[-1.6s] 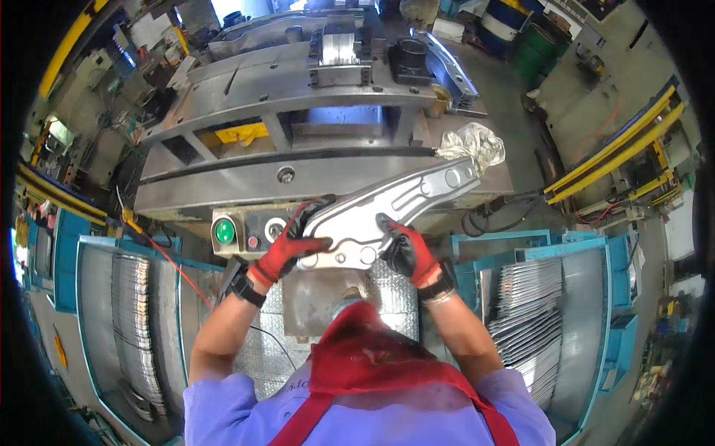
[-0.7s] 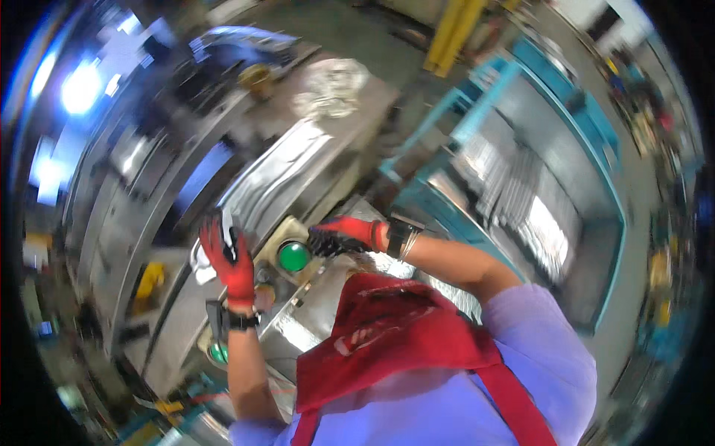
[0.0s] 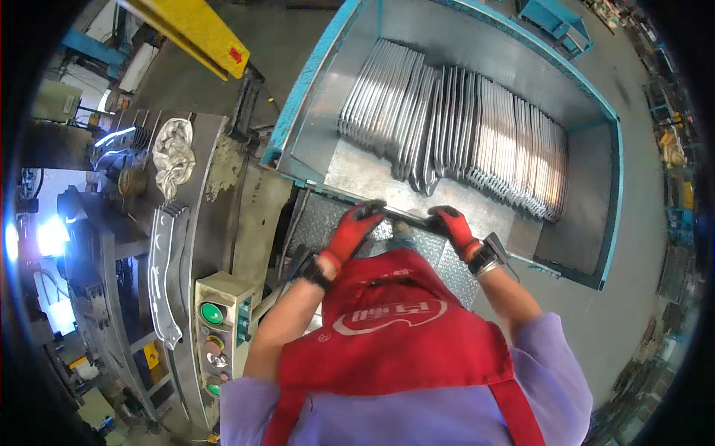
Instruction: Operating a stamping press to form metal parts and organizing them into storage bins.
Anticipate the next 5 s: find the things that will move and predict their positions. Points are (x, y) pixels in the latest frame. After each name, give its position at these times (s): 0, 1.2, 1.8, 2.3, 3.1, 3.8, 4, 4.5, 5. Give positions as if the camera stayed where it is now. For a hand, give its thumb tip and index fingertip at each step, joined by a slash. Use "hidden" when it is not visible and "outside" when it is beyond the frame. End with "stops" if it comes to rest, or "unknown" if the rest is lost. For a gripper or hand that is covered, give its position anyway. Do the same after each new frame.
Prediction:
stamped silver metal arm: hidden (409, 207) (319, 233) (209, 320) (152, 300) (146, 284) (149, 304) (150, 286) (143, 299)
left hand: (380, 218)/(381, 204) (391, 214)/(394, 205) (334, 308)/(301, 299) (238, 380)/(228, 377) (158, 333)/(162, 344) (349, 333)/(352, 331) (333, 338)/(334, 339) (326, 349)/(328, 354) (239, 374)/(230, 369)
right hand: (437, 212)/(430, 213) (413, 180)/(404, 167) (322, 201)/(301, 189) (210, 275)/(208, 280) (165, 289)/(138, 287) (162, 259)/(141, 254) (155, 268)/(129, 265) (164, 277)/(141, 270) (185, 322)/(155, 309)

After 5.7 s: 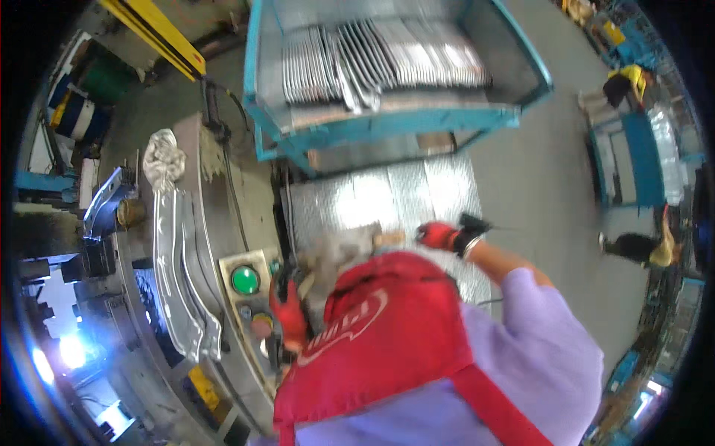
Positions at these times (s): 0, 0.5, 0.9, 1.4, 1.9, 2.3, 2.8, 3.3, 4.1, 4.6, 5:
blue bin cart marked 09: (385, 72) (385, 72) (385, 72) (385, 72) (385, 72) (400, 56) (389, 61) (412, 62) (385, 73) (374, 68) (373, 69)
left hand: (295, 288)/(284, 277) (352, 265)/(349, 253) (353, 246)/(349, 236) (441, 183)/(442, 178) (477, 123)/(473, 116) (533, 85)/(513, 65) (520, 80)/(502, 66) (535, 95)/(534, 84) (545, 113)/(535, 109) (534, 109)/(535, 107) (527, 109)/(526, 114)
right hand: (417, 242)/(421, 232) (455, 299)/(456, 300) (459, 271)/(460, 272) (505, 249)/(505, 251) (516, 228)/(512, 230) (533, 237)/(528, 239) (558, 208)/(554, 209) (519, 95)/(515, 93) (470, 71)/(466, 68) (466, 72)/(464, 69) (465, 73)/(462, 70)

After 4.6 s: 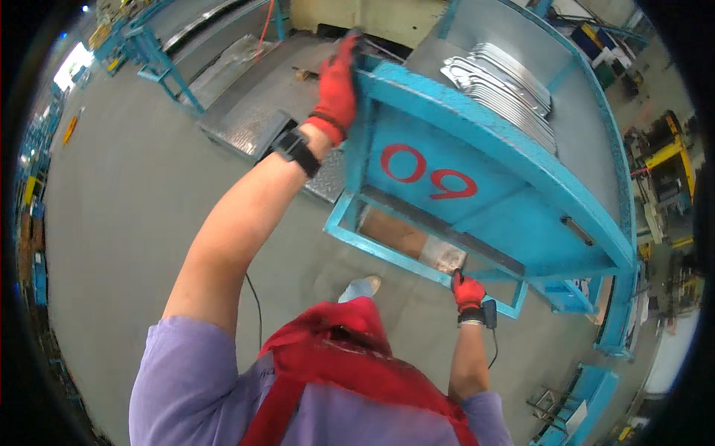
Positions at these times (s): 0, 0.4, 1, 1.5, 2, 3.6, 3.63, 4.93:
blue bin cart marked 09: (503, 145) (502, 149) (487, 165) (484, 161) (488, 155) (590, 163) (571, 120) (559, 146)
left hand: (343, 60)/(349, 37) (353, 68)/(349, 53) (277, 132)/(272, 110) (279, 150)/(272, 118) (295, 144)/(283, 109) (670, 255)/(670, 237) (665, 245)/(665, 225) (646, 250)/(633, 233)
right hand: (456, 273)/(461, 283) (454, 273)/(460, 283) (421, 285)/(427, 295) (428, 297)/(434, 305) (440, 295)/(446, 302) (673, 245)/(672, 233) (670, 236)/(668, 223) (661, 206)/(660, 196)

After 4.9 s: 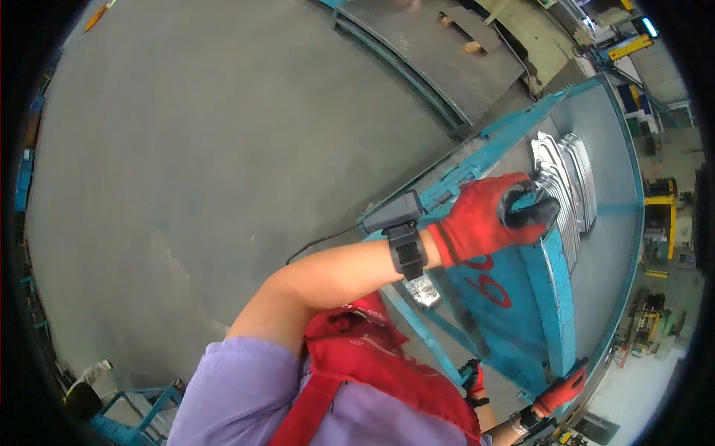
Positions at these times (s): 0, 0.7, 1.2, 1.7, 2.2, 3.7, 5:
blue bin cart marked 09: (536, 234) (533, 191) (491, 155) (501, 155) (497, 186) (513, 212) (598, 228)
left hand: (534, 240)/(524, 179) (514, 126)/(505, 76) outside (308, 42)/(311, 45) (291, 213)/(292, 219) (315, 271)/(306, 259) (634, 340)/(639, 331)
right hand: (579, 371)/(585, 367) (585, 369)/(594, 361) (603, 327)/(604, 334) (606, 225)/(611, 262) (590, 241)/(596, 266) (633, 321)/(649, 307) (610, 314)/(612, 308)

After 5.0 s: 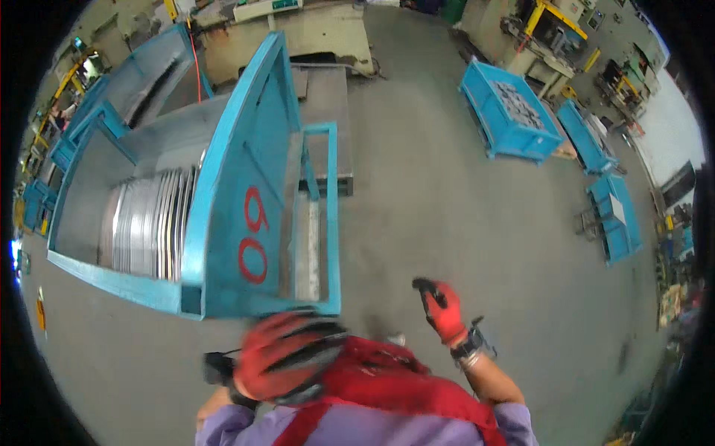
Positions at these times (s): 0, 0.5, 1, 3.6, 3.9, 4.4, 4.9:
left hand: (304, 371)/(312, 346) (412, 236)/(417, 238) (403, 158)/(402, 166) (354, 169)/(355, 173) (347, 122)/(351, 136) (374, 149)/(376, 153) (380, 110)/(387, 112)
right hand: (422, 296)/(424, 283) (466, 220)/(467, 225) (497, 224)/(497, 226) (356, 106)/(350, 108) (350, 93)/(343, 100) (324, 70)/(331, 77) (253, 81)/(256, 85)

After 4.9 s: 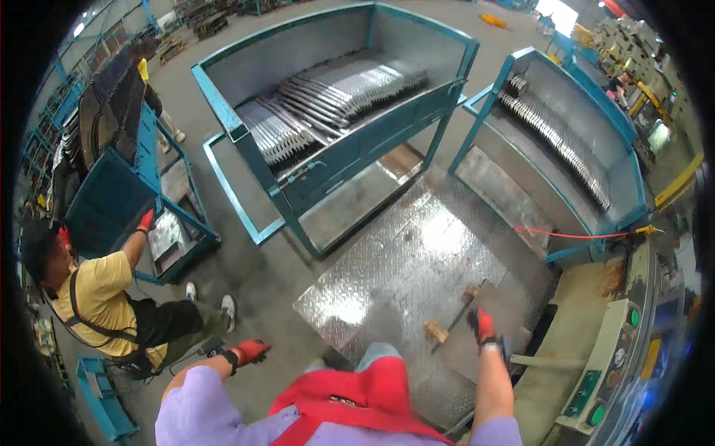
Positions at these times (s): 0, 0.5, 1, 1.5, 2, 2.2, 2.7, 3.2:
blue cart piled with metal blanks: (123, 167) (123, 167) (123, 167) (108, 213) (90, 204) (76, 195) (86, 192) (78, 162)
left hand: (266, 358)/(264, 364) (270, 332)/(279, 339) (244, 315)/(253, 316) (273, 316)/(285, 310) (328, 312)/(334, 305) (285, 299)/(292, 292) (265, 245)/(279, 238) (191, 189)/(205, 201)
right hand: (462, 295)/(456, 297) (375, 260)/(370, 267) (207, 113)/(201, 118) (95, 116)/(89, 117) (75, 113)/(72, 117) (67, 108)/(63, 112) (76, 81)/(67, 88) (77, 70)/(65, 81)

